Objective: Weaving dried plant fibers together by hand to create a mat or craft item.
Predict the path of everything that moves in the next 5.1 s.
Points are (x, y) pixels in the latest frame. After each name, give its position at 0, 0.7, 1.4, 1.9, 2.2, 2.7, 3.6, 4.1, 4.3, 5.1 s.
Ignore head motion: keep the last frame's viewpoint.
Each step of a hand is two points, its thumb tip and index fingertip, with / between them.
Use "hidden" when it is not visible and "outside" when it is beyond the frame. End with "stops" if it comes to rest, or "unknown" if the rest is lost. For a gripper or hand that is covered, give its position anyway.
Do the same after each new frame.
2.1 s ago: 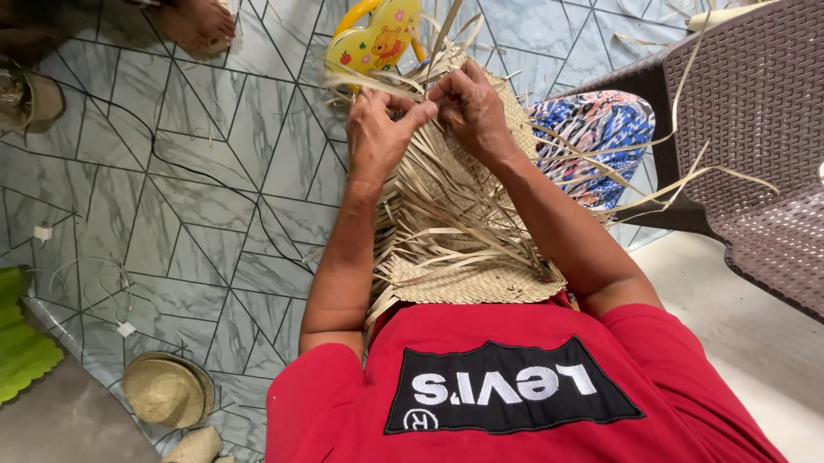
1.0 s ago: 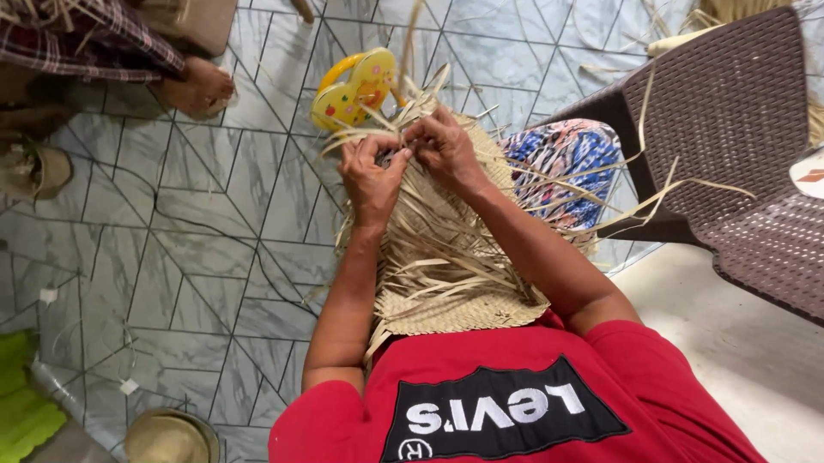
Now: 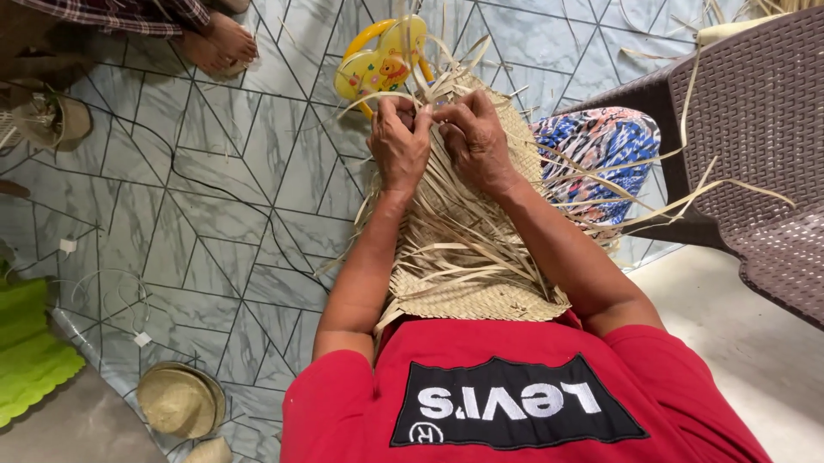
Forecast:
partly woven straw mat with loose strips: (463, 206) (458, 206) (463, 208) (462, 206) (460, 207) (462, 206) (471, 214) (478, 217) (484, 212) (489, 211)
left hand: (432, 110)/(408, 110) (188, 171)/(173, 162) (425, 132)/(413, 140) (421, 131)/(415, 140) (421, 134)/(420, 139) (421, 137)/(424, 133) (421, 134)/(422, 129) (434, 126)/(429, 130) (427, 126)/(418, 133) (426, 135)/(423, 137)
right hand: (442, 122)/(438, 120) (452, 129)/(429, 124) (456, 129)/(448, 116) (448, 144)/(439, 132) (443, 124)/(440, 123) (433, 145)/(446, 147) (426, 122)/(430, 118) (475, 98)/(474, 79) (688, 45)/(706, 40) (704, 124)/(712, 108)

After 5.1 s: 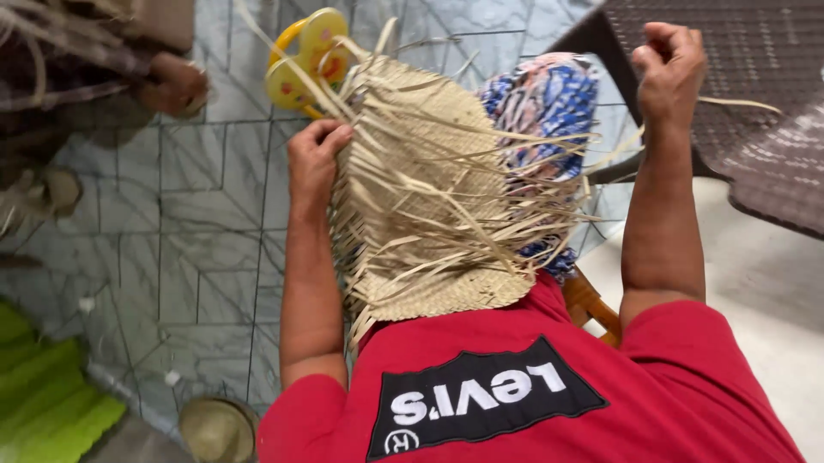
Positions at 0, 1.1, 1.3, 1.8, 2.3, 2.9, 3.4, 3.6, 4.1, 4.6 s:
partly woven straw mat with loose strips: (431, 193) (407, 204) (406, 205) (426, 201) (430, 204) (427, 197) stops
left hand: (347, 131)/(346, 134) (342, 137)/(335, 146) (341, 137)/(346, 140) (350, 128)/(351, 127) (357, 127)/(358, 126) (362, 134)/(364, 132) (351, 134)/(354, 139) (346, 135)/(351, 140) (365, 137)/(358, 139) (356, 138)/(348, 141)
right hand: (641, 52)/(644, 34) (341, 104)/(332, 112) (352, 129)/(360, 137) (356, 154)/(366, 150) (370, 119)/(364, 128) (381, 144)/(396, 146) (378, 136)/(395, 144) (366, 141)/(391, 148) (330, 100)/(340, 117) (347, 101)/(354, 102)

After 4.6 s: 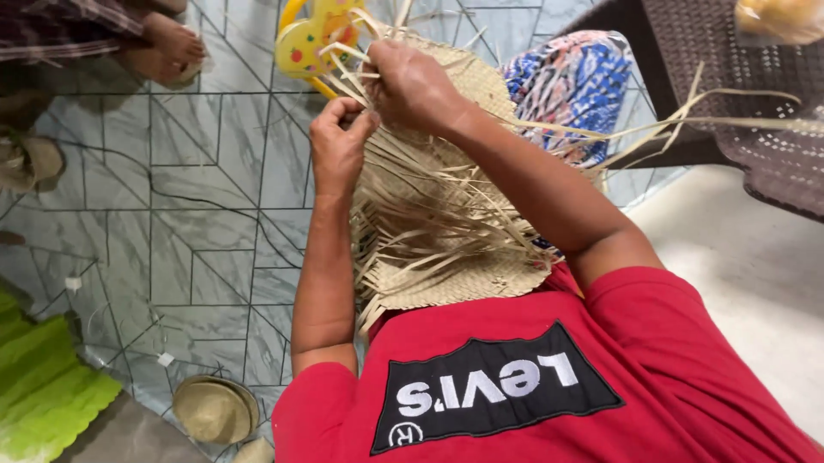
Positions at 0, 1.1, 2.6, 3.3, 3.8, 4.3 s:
left hand: (375, 115)/(366, 118) (385, 106)/(379, 106) (381, 92)/(381, 110) (384, 100)/(378, 107) (385, 91)/(373, 114) (392, 106)/(377, 117)
right hand: (367, 73)/(374, 75) (393, 82)/(400, 87) (400, 118)/(410, 114) (350, 49)/(365, 67) (405, 96)/(415, 95) unknown

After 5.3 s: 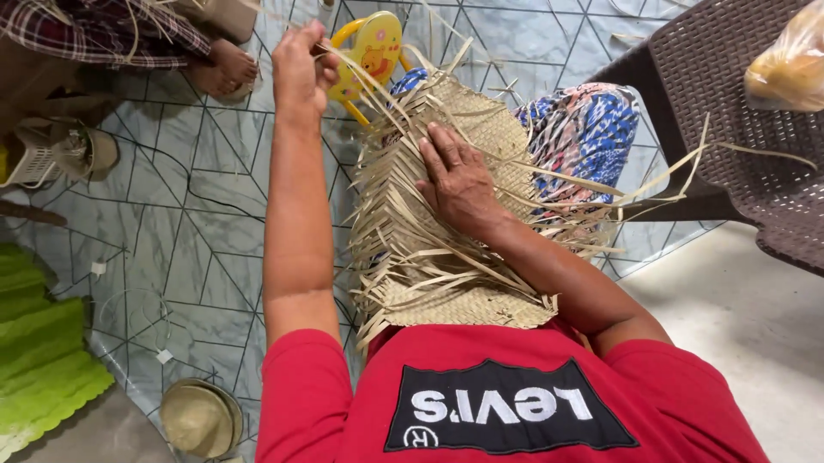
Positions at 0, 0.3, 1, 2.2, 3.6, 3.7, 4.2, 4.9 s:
left hand: (324, 31)/(328, 38) (363, 110)/(363, 114) (382, 150)/(378, 155) (389, 132)/(388, 139) (323, 131)/(324, 120) (374, 155)/(376, 144) (405, 135)/(406, 127) (410, 108)/(388, 117)
right hand: (416, 182)/(422, 139) (439, 141)/(435, 134) (391, 131)/(400, 130) (424, 143)/(425, 146) (424, 118)/(421, 118) stops

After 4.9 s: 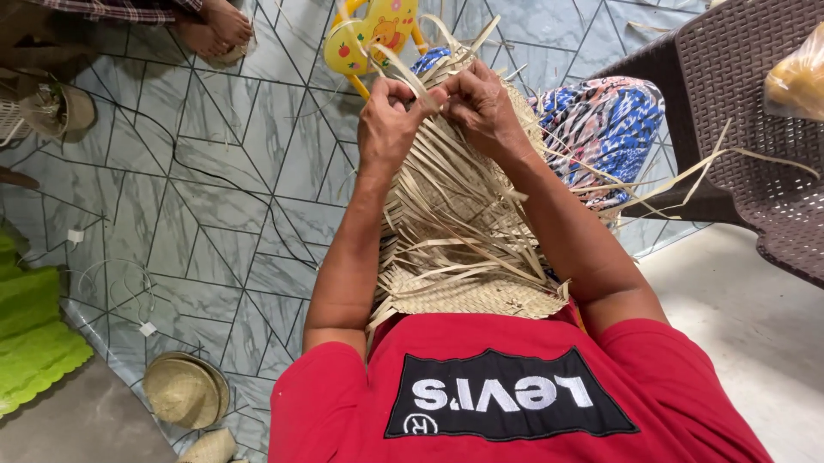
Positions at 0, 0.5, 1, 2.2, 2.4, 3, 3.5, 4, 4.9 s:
left hand: (437, 92)/(409, 99) (168, 201)/(221, 222) (191, 272)/(175, 276) (416, 115)/(413, 113) (414, 116)/(413, 114) (413, 118)/(411, 118) (413, 115)/(412, 120) (412, 112)/(413, 116) (414, 105)/(417, 110)
right hand: (445, 102)/(447, 104) (442, 104)/(436, 104) (429, 98)/(425, 102) (436, 124)/(432, 102) (442, 118)/(431, 107) (440, 99)/(429, 109) (420, 85)/(417, 91) (433, 112)/(431, 115) (418, 119)/(445, 95)

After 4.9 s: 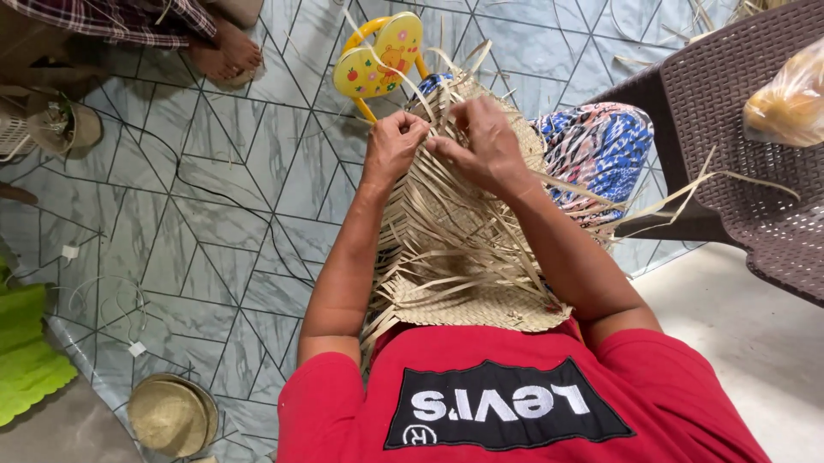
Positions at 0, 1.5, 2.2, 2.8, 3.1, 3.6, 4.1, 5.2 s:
right hand: (430, 137)/(455, 116) (447, 103)/(459, 122) (429, 109)/(428, 109) (439, 138)/(453, 130) (466, 115)/(462, 116) (448, 139)/(459, 141) (446, 80)/(463, 94) (705, 205)/(718, 187)

